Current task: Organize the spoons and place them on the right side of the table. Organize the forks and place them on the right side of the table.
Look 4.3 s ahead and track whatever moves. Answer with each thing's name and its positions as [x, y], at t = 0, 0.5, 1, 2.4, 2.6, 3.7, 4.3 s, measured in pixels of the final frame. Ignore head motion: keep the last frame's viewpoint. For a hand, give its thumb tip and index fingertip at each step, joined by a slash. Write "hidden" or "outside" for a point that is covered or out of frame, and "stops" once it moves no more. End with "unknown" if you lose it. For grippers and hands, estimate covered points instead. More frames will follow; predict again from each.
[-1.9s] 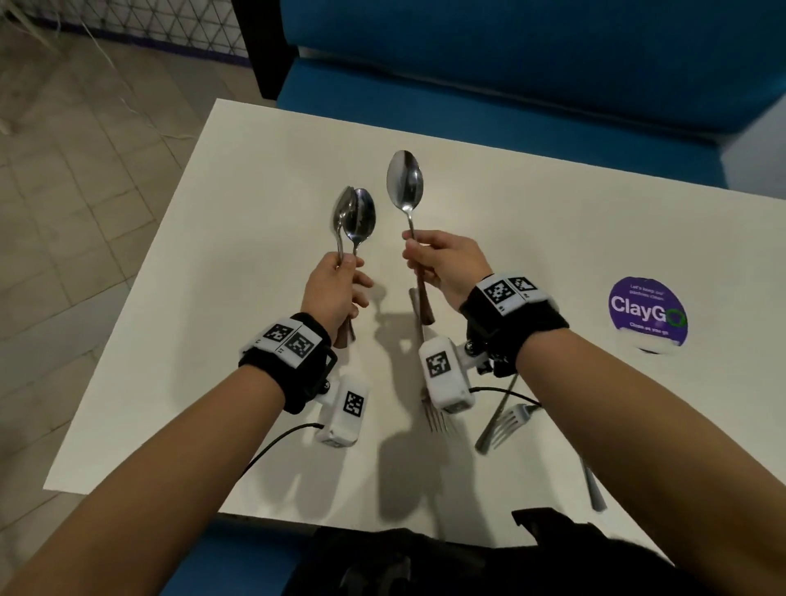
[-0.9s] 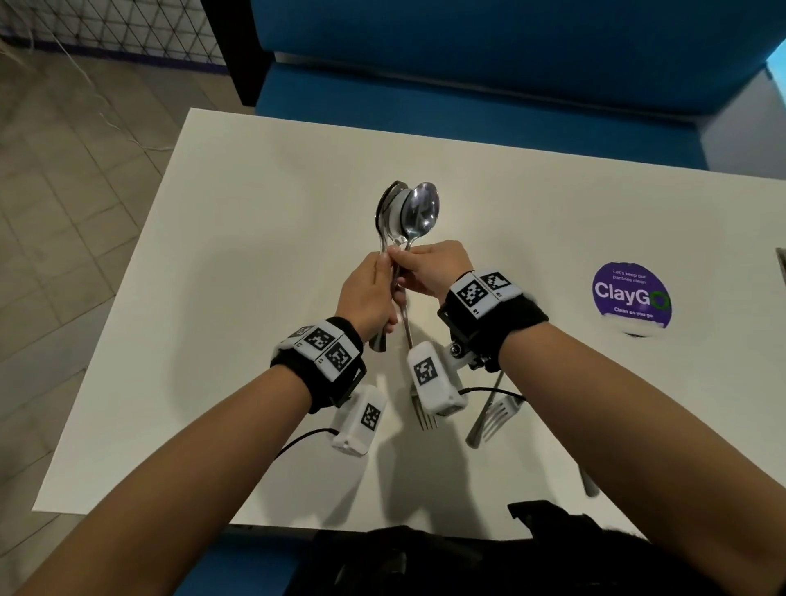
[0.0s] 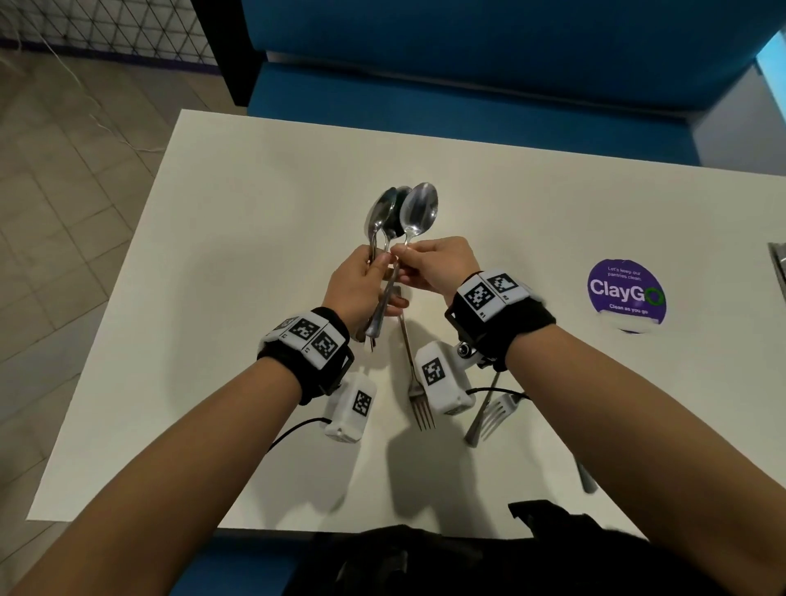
bunch of metal spoons: [377, 246] [385, 246] [447, 251] [763, 304] [767, 305] outside outside
metal fork: [485, 406] [485, 406] [485, 406] [485, 406] [485, 406] [485, 406] [497, 357]
metal fork: [516, 399] [516, 399] [516, 399] [516, 399] [516, 399] [516, 399] [533, 389]
left hand: [387, 252]/[393, 262] [385, 250]/[403, 260] [441, 244]/[459, 238] [765, 315]/[766, 323] [767, 311]/[764, 321] [744, 304]/[722, 284] [499, 369]/[488, 367]
right hand: [394, 248]/[392, 258] [395, 247]/[391, 256] [438, 260]/[446, 274] [763, 322]/[753, 321] [779, 324]/[761, 322] [760, 301]/[752, 287] [556, 383]/[547, 370]

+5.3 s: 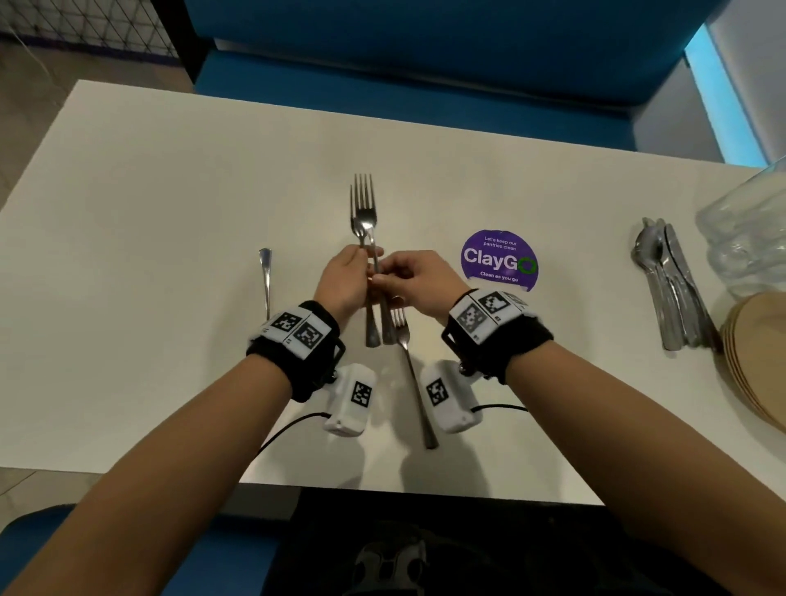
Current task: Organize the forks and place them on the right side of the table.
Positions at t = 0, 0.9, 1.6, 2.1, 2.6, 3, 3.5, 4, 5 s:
metal fork: [365, 261] [312, 284] [276, 275] [199, 264] [218, 242] [295, 243] [497, 246] [622, 264] [634, 276]
metal fork: [414, 375] [409, 367] [278, 268] hidden hidden hidden hidden hidden hidden
metal fork: [268, 307] [268, 307] [268, 307] [269, 327] [246, 241] [297, 235] hidden hidden hidden
left hand: [358, 251]/[379, 254] [310, 273]/[332, 290] [273, 273]/[289, 284] [207, 256]/[220, 265] [223, 233]/[235, 250] [293, 233]/[307, 253] [484, 251]/[504, 272] [612, 283]/[624, 300] [628, 279]/[638, 291]
right hand: [376, 280]/[371, 277] [397, 370]/[415, 367] [278, 273]/[288, 274] [271, 306]/[265, 300] [244, 247]/[247, 247] [296, 251]/[303, 249] [484, 241]/[486, 254] [604, 264]/[607, 275] [639, 292]/[627, 290]

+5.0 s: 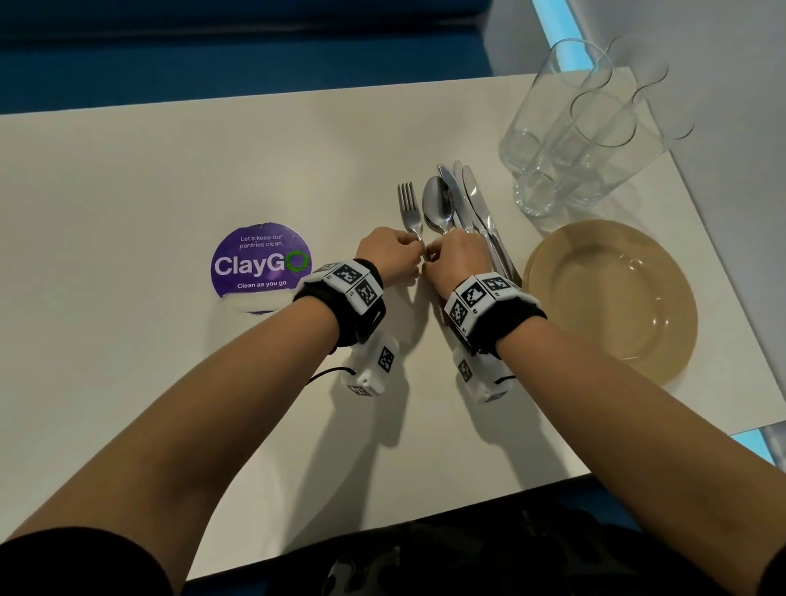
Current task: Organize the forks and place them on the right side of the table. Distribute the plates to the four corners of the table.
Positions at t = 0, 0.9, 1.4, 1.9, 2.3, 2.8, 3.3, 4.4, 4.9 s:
tan plate: [610, 301] [610, 301] [608, 303] [517, 276] [389, 248] [248, 311] [24, 329] [84, 263] [200, 159]
tan plate: hidden hidden hidden [503, 288] [293, 361] [280, 393] stops
tan plate: hidden hidden hidden [513, 289] [383, 259] [224, 330] outside outside outside
tan plate: hidden hidden hidden [519, 287] [382, 258] [226, 326] outside outside [1, 238]
left hand: [411, 251]/[427, 262] [432, 231]/[435, 209] [555, 273]/[532, 242] [437, 254]/[437, 256] [215, 318]/[198, 319] [93, 313]/[135, 320] outside outside outside
right hand: [433, 260]/[426, 258] [464, 234]/[477, 215] [647, 330]/[704, 324] [581, 288]/[614, 286] [442, 243]/[473, 239] [296, 291]/[327, 277] [28, 311]/[70, 297] [97, 249]/[135, 255] [194, 205]/[202, 225]

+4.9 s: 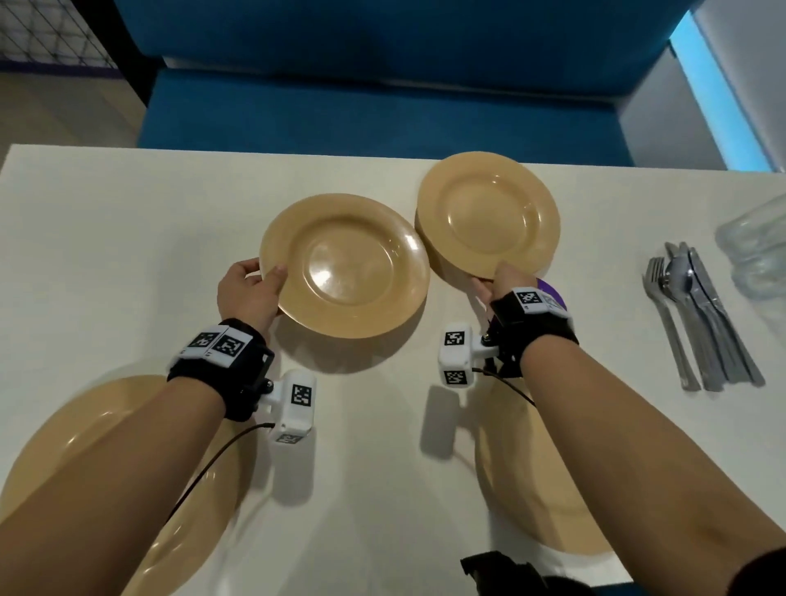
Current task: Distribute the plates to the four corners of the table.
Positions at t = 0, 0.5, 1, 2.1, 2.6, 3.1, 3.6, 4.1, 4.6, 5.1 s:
tan plate: [123, 492] [123, 492] [123, 492] [123, 492] [135, 487] [126, 506] [115, 506] [120, 496] [123, 485] [123, 485]
tan plate: [344, 264] [254, 255] [172, 239] [167, 215] stops
left hand: [282, 263]/[266, 259] [170, 260]/[164, 256] [75, 254]/[59, 227] [85, 249]/[43, 227] [49, 443]/[64, 388] [4, 484]/[34, 438] outside/[10, 440] outside/[17, 434] [183, 381]/[185, 343] [484, 380]/[470, 342]
right hand: [493, 257]/[485, 272] [315, 279]/[323, 273] [227, 271]/[253, 230] [216, 252]/[255, 233] [201, 410]/[207, 382] [199, 453]/[204, 420] [198, 459]/[186, 419] [198, 454]/[189, 418] [274, 379]/[279, 352] [544, 356]/[540, 329]

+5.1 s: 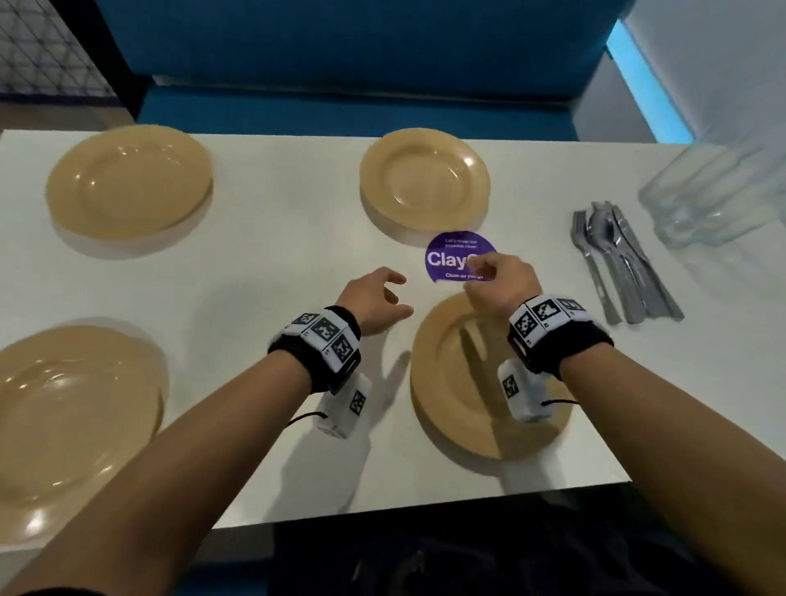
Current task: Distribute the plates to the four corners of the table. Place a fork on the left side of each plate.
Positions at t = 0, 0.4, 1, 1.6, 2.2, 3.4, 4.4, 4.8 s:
metal fork: [593, 265] [593, 265] [593, 265] [593, 265] [593, 265] [593, 265] [551, 242] [468, 253]
metal fork: hidden hidden hidden hidden hidden hidden [559, 237] [408, 292]
tan plate: [425, 179] [425, 179] [425, 179] [426, 178] [452, 179] stops
tan plate: [489, 374] [486, 379] [481, 392] stops
left hand: [412, 305]/[402, 278] [426, 346]/[433, 310] [417, 351]/[423, 322] [390, 202]/[350, 185] [410, 204]/[386, 170] [581, 246]/[565, 233] [560, 237]/[554, 238] [415, 282]/[415, 284]
right hand: [466, 284]/[465, 265] [536, 329]/[515, 302] [533, 339]/[513, 315] [492, 220]/[500, 207] [503, 213]/[519, 187] [601, 258]/[605, 252] [561, 252]/[563, 255] [466, 252]/[471, 266]

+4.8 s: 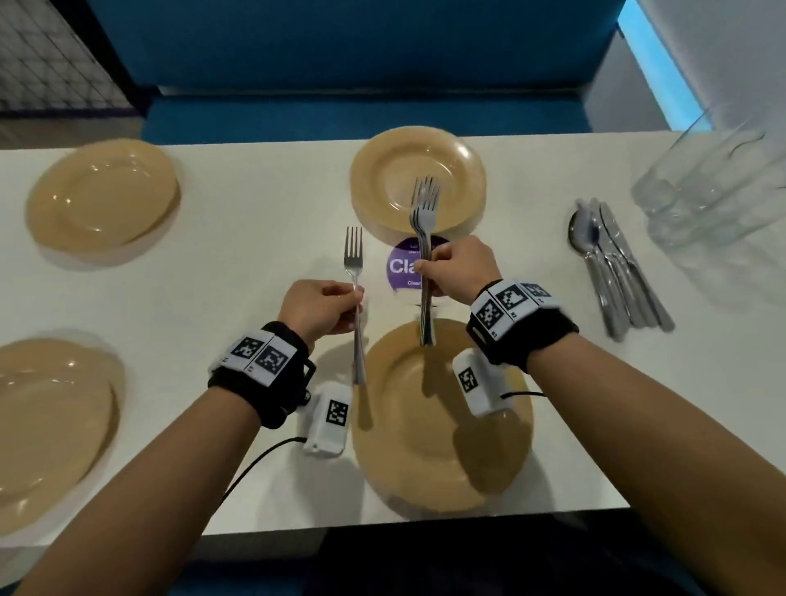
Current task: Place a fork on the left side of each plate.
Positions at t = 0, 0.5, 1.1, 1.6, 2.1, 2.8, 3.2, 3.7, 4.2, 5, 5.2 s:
metal fork: [425, 261] [392, 305] [397, 322] [402, 325] [401, 325] [372, 322] [228, 302] [42, 306] [34, 331] [33, 337] [30, 338]
metal fork: hidden hidden hidden hidden hidden hidden [198, 309] outside outside outside outside
metal fork: [356, 304] [335, 414] [345, 424] [346, 429] [344, 425] [336, 414] stops
left hand: [363, 293]/[365, 295] [341, 403]/[335, 410] [354, 429]/[342, 413] [352, 433]/[343, 417] [349, 433]/[340, 413] [323, 369]/[320, 365] [201, 302]/[215, 300] outside outside outside outside
right hand: [415, 261]/[421, 276] [373, 309]/[384, 322] [382, 327]/[391, 338] [384, 331]/[395, 340] [383, 331]/[394, 341] [355, 331]/[365, 339] [207, 317]/[201, 327] outside outside outside outside

